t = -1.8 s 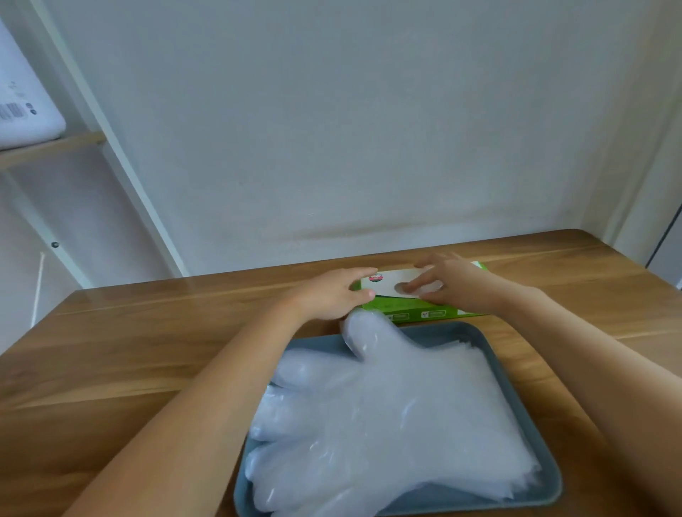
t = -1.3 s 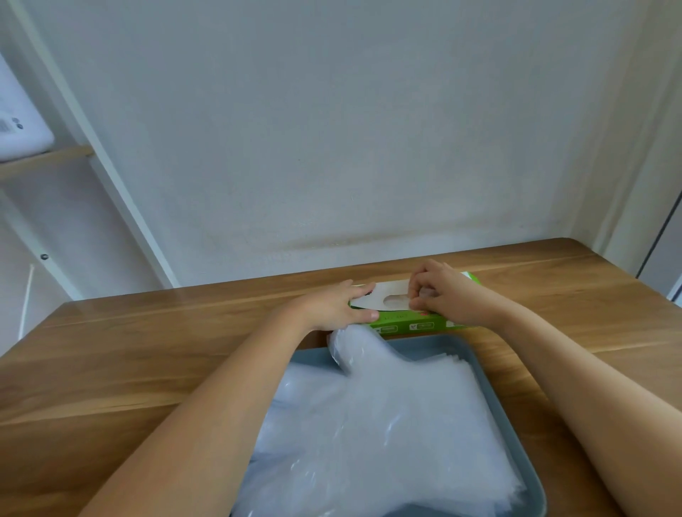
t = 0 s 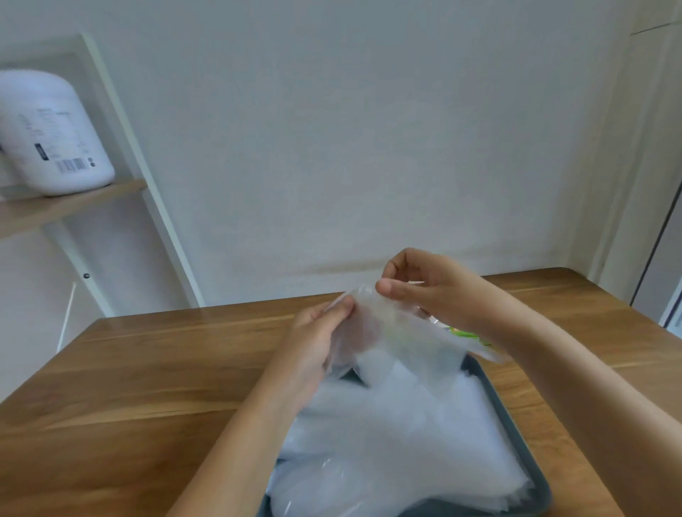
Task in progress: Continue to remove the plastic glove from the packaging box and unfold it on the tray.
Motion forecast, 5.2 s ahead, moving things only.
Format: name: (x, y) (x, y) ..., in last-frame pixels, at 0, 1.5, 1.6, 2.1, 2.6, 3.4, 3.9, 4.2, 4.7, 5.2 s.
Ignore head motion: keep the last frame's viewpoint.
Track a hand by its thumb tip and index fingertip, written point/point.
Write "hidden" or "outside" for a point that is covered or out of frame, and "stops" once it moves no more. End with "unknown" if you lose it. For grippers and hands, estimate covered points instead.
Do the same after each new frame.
clear plastic glove: (405, 339) (368, 385) (366, 388) (377, 355) (389, 428) (408, 429) (398, 432) (395, 442) stops
left hand: (352, 297)/(371, 308) (353, 339)/(329, 274) (346, 335)/(347, 310) (305, 318)/(304, 350) (342, 375)/(314, 391) (422, 443)/(407, 380) (398, 476)/(371, 378) (334, 486)/(334, 378) (367, 322)/(370, 297) (382, 334)/(385, 306)
right hand: (373, 285)/(382, 284) (302, 303)/(344, 326) (299, 304)/(344, 326) (401, 250)/(383, 304) (445, 378)/(452, 414) (443, 393)/(455, 365) (442, 457)/(426, 375) (468, 468)/(443, 379) (416, 316)/(400, 318) (417, 326)/(412, 330)

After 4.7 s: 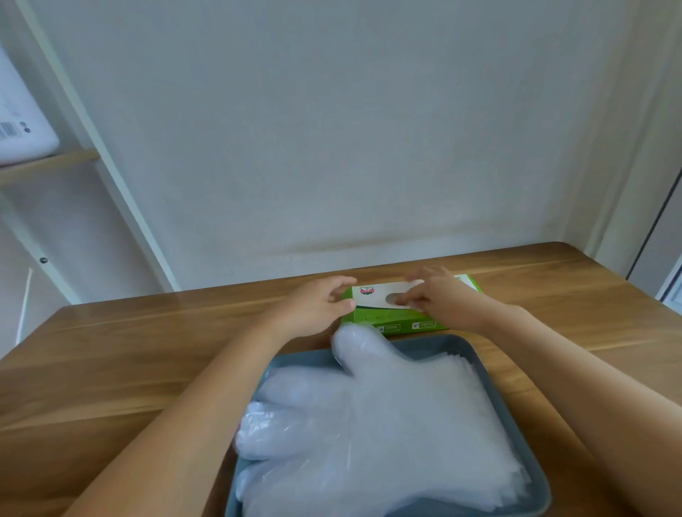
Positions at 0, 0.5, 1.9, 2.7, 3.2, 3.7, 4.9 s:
clear plastic glove: hidden (402, 303) (382, 318) (328, 284) (374, 287) (370, 343) (393, 413)
left hand: (353, 304)/(356, 277) (370, 316)/(373, 286) (351, 268)/(359, 279) (283, 278)/(313, 262) (198, 267)/(290, 238) (306, 376)/(349, 356) (409, 439)/(384, 358)
right hand: (406, 297)/(388, 298) (407, 306)/(402, 311) (367, 267)/(376, 275) (344, 315)/(331, 283) (352, 197)/(333, 231) (412, 224)/(385, 261) (422, 374)/(427, 319)

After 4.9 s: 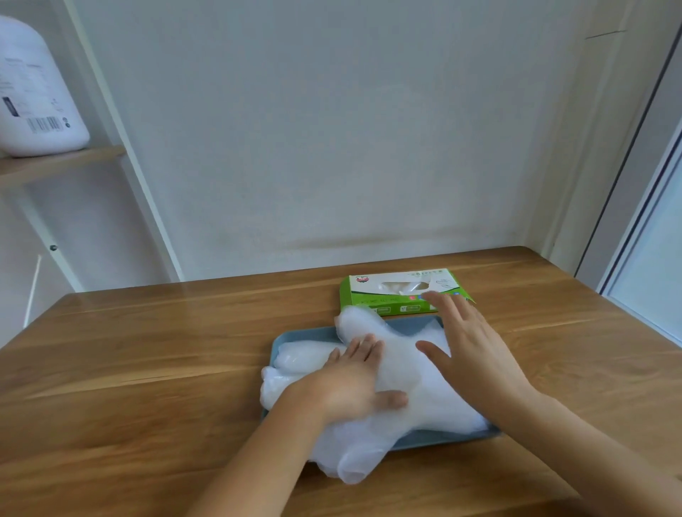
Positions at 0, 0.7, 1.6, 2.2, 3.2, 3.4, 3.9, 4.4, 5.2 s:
clear plastic glove: (386, 384) (378, 385) (379, 398) stops
clear plastic glove: hidden hidden hidden (399, 293) (394, 302) (395, 326) (361, 293) (383, 275) (380, 308)
left hand: (404, 393)/(381, 334) (366, 443)/(346, 344) (360, 293)/(356, 270) (365, 302)/(354, 273) (370, 266)/(384, 279) (376, 289)/(375, 299) (332, 270)/(360, 272) (313, 245)/(308, 250) (331, 274)/(333, 287)
right hand: (415, 339)/(418, 296) (447, 420)/(405, 343) (382, 289)/(382, 291) (403, 280)/(407, 285) (407, 236)/(413, 249) (409, 256)/(395, 276) (379, 337)/(363, 274) (402, 221)/(414, 249) (404, 203)/(390, 237)

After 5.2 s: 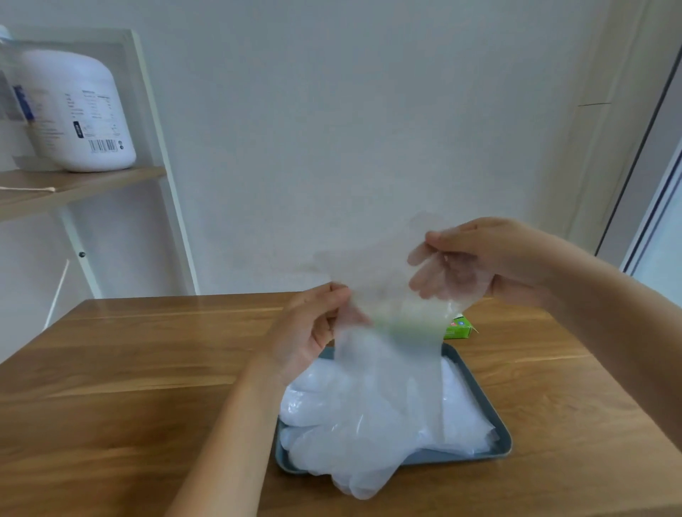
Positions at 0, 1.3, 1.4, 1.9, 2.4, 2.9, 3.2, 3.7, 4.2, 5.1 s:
clear plastic glove: (392, 330) (383, 404) (381, 404) (383, 406) (379, 417) stops
left hand: (355, 295)/(356, 307) (408, 410)/(371, 364) (417, 417)/(371, 364) (386, 456)/(361, 369) (388, 404)/(367, 364) (373, 312)/(372, 293) (384, 327)/(381, 300) stops
right hand: (425, 238)/(413, 266) (421, 371)/(416, 334) (407, 401)/(388, 367) (457, 448)/(412, 377) (433, 351)/(418, 332) (396, 319)/(386, 317) (400, 322)/(399, 325) (404, 323)/(398, 315) (410, 317)/(415, 318) (412, 305)/(415, 308)

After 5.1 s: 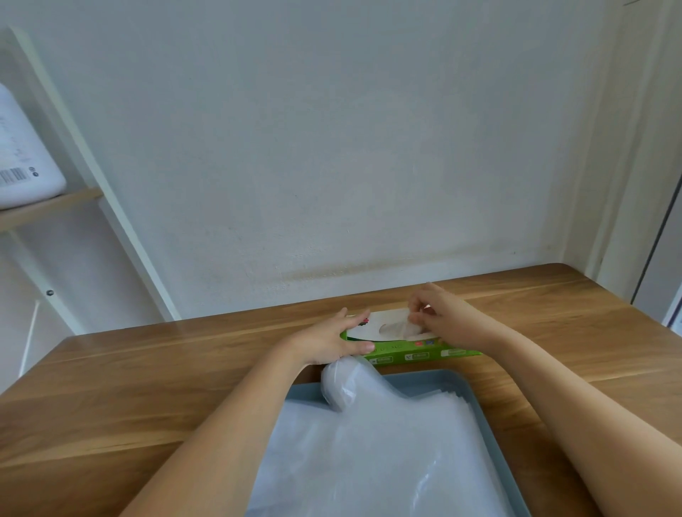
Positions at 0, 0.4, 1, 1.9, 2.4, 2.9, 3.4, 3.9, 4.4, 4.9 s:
clear plastic glove: (405, 325) (442, 265) (396, 340) (373, 418) (370, 448) (374, 434) (386, 441) (383, 445) (371, 460) (371, 460)
left hand: (376, 347)/(373, 309) (376, 346)/(373, 310) (347, 302)/(363, 305) (282, 422)/(256, 437) (265, 377)/(258, 386) (407, 478)/(411, 464) (410, 509)/(367, 394) outside/(346, 397) (324, 411)/(285, 402) (362, 346)/(360, 309)
right hand: (408, 314)/(411, 319) (463, 230)/(452, 235) (368, 291)/(356, 311) (382, 365)/(380, 398) (418, 413)/(444, 446) (420, 412)/(449, 450) (421, 431)/(429, 394) (431, 516)/(397, 420) (408, 350)/(406, 352) (393, 328)/(387, 328)

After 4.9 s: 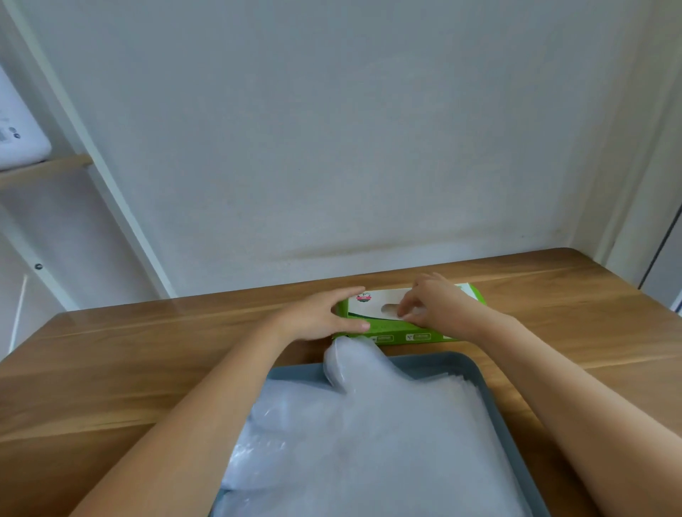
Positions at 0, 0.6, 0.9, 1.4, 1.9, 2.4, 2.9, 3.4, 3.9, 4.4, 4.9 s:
clear plastic glove: hidden (404, 308) (401, 309) (415, 303) (420, 277) (438, 295) (444, 246) (418, 315) (337, 364) (324, 372) (237, 324)
left hand: (368, 327)/(365, 289) (372, 328)/(372, 293) (371, 328)/(371, 292) (371, 330)/(371, 293) (372, 328)/(372, 294) (370, 329)/(372, 294) (371, 327)/(371, 294) (367, 260)/(401, 279) (314, 324)/(323, 330) (278, 331)/(289, 327) (220, 323)/(249, 309)
right hand: (399, 309)/(393, 309) (408, 302)/(406, 303) (404, 310)/(403, 313) (417, 286)/(421, 297) (412, 285)/(413, 263) (424, 293)/(423, 266) (447, 203)/(440, 211) (386, 258)/(385, 277) (458, 281)/(368, 354) (392, 281)/(367, 299) (306, 330)/(300, 342)

